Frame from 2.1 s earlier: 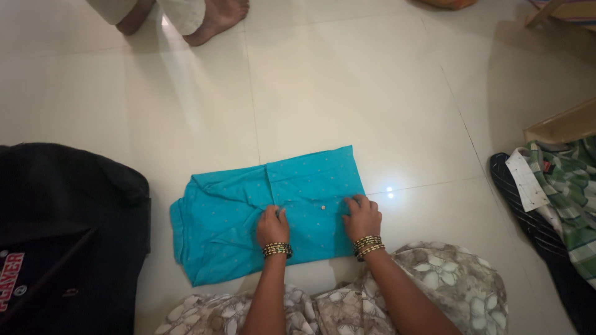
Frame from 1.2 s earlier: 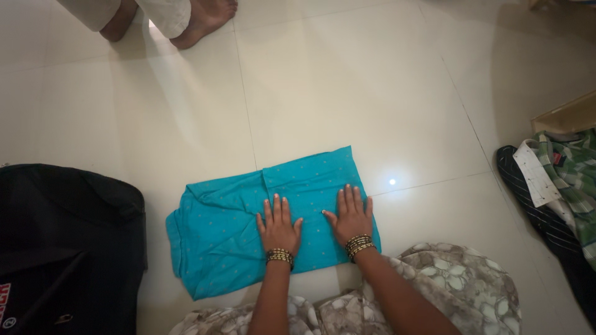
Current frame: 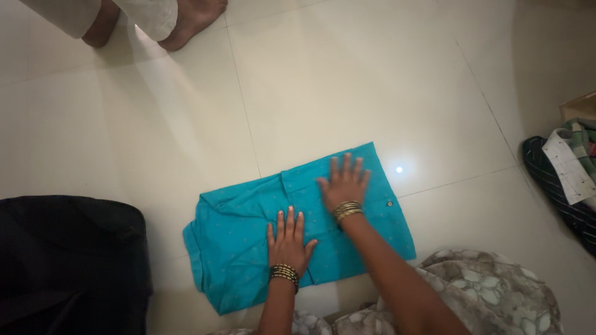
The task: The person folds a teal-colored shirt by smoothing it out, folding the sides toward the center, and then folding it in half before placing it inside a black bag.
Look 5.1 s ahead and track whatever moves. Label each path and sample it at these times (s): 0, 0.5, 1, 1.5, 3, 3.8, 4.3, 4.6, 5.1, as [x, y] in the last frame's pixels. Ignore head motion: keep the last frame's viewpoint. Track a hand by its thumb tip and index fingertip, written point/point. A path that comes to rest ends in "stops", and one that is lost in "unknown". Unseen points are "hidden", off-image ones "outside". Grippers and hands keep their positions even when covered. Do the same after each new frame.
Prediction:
left hand: [316, 240]/[299, 213] [306, 240]/[297, 219] [307, 237]/[294, 217] [377, 262]/[360, 232] [311, 199]/[293, 178] [306, 186]/[289, 167] [371, 185]/[364, 159] [349, 186]/[338, 161] [287, 188]/[268, 169]
right hand: [319, 178]/[336, 156] [264, 232]/[265, 203] [336, 247]/[343, 218] [369, 228]/[383, 208] [366, 229]/[378, 209] stops

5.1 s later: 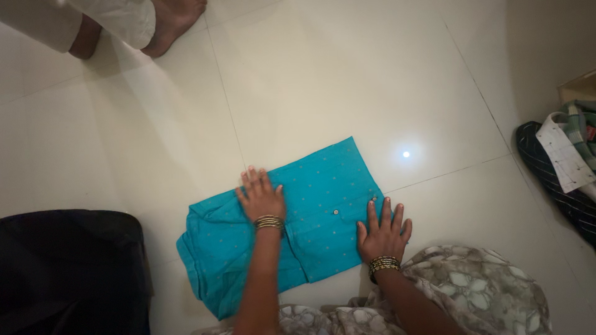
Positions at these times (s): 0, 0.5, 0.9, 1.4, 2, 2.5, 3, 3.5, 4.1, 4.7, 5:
left hand: [282, 184]/[262, 166] [321, 201]/[299, 182] [317, 201]/[295, 183] [370, 177]/[359, 151] [319, 249]/[302, 216] [315, 265]/[293, 236] [313, 267]/[292, 237] [313, 266]/[291, 236] [305, 255]/[272, 231] [300, 251]/[272, 228] [303, 251]/[287, 227]
right hand: [361, 223]/[372, 202] [361, 222]/[371, 201] [360, 221]/[371, 200] [361, 222]/[373, 200] [363, 219]/[374, 197] [332, 238]/[350, 214] [345, 240]/[355, 213] [320, 253]/[324, 226] [287, 227]/[292, 196] [294, 238]/[294, 208] [299, 241]/[300, 212]

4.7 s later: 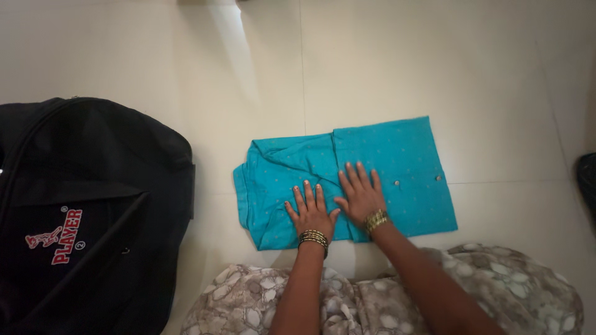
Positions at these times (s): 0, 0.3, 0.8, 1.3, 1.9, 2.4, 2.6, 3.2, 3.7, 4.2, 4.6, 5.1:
left hand: [339, 212]/[317, 186] [341, 213]/[331, 188] [283, 179]/[258, 167] [295, 170]/[277, 157] [334, 164]/[320, 142] [292, 154]/[268, 142] [289, 156]/[262, 148] [270, 166]/[261, 145] [299, 183]/[280, 167] [292, 192]/[270, 175] [357, 232]/[351, 202] [323, 238]/[308, 214]

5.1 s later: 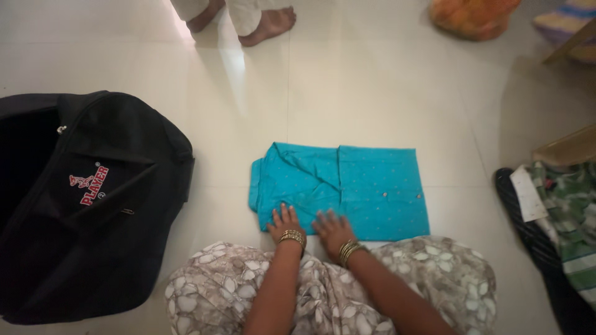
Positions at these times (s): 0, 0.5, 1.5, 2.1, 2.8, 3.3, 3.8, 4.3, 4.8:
teal button-up shirt: [339, 193] [339, 193] [349, 190] [305, 187] [325, 191] [335, 184] [342, 180] [345, 184] [327, 185]
left hand: [303, 226]/[291, 206] [298, 224]/[291, 207] [286, 194]/[284, 194] [262, 196]/[264, 197] [313, 242]/[308, 240] [298, 211]/[289, 204] [307, 207]/[292, 190] [320, 215]/[297, 202] [317, 208]/[303, 181]
right hand: [321, 240]/[315, 220] [366, 201]/[367, 194] [418, 179]/[423, 177] [275, 206]/[279, 194] [363, 210]/[357, 194] [345, 215]/[336, 200] [360, 206]/[349, 199] [386, 188]/[393, 176] [355, 199]/[359, 184]

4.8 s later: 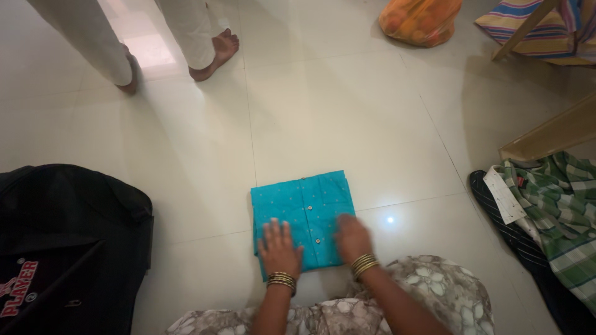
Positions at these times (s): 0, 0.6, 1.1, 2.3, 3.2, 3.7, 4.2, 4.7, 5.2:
teal button-up shirt: [305, 221] [307, 221] [307, 221] [307, 221] [307, 221] [307, 221] [310, 214] [310, 216] [329, 220]
left hand: [299, 248]/[278, 222] [318, 250]/[302, 226] [317, 250]/[302, 226] [303, 211]/[294, 191] [310, 226]/[288, 209] [281, 242]/[254, 227] [283, 241]/[278, 241] [284, 250]/[279, 241] [291, 259]/[278, 246]
right hand: [337, 232]/[339, 215] [307, 231]/[316, 207] [312, 188]/[318, 169] [322, 245]/[321, 222] [323, 245]/[321, 223] [321, 244]/[320, 224] [309, 269]/[314, 235] [332, 243]/[328, 231] [335, 205]/[332, 193]

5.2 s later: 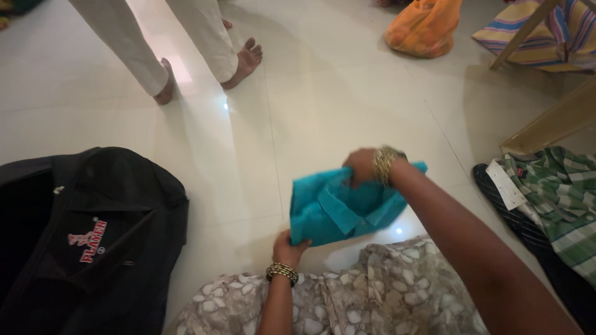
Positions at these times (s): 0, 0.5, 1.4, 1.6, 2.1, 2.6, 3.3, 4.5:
teal button-up shirt: [345, 205] [323, 208] [322, 211] [323, 218] [324, 221] [326, 205] [325, 214] [326, 213]
left hand: [310, 242]/[298, 231] [295, 238]/[282, 234] [293, 238]/[283, 237] [293, 242]/[281, 241] [287, 215]/[286, 221] [280, 190]/[281, 189] [283, 210]/[275, 212] [317, 228]/[317, 221]
right hand: [351, 186]/[348, 178] [351, 205]/[353, 195] [367, 236]/[370, 229] [369, 240]/[375, 232] [361, 203]/[361, 203] [365, 180]/[360, 180] [363, 198]/[368, 191] [343, 218]/[338, 209]

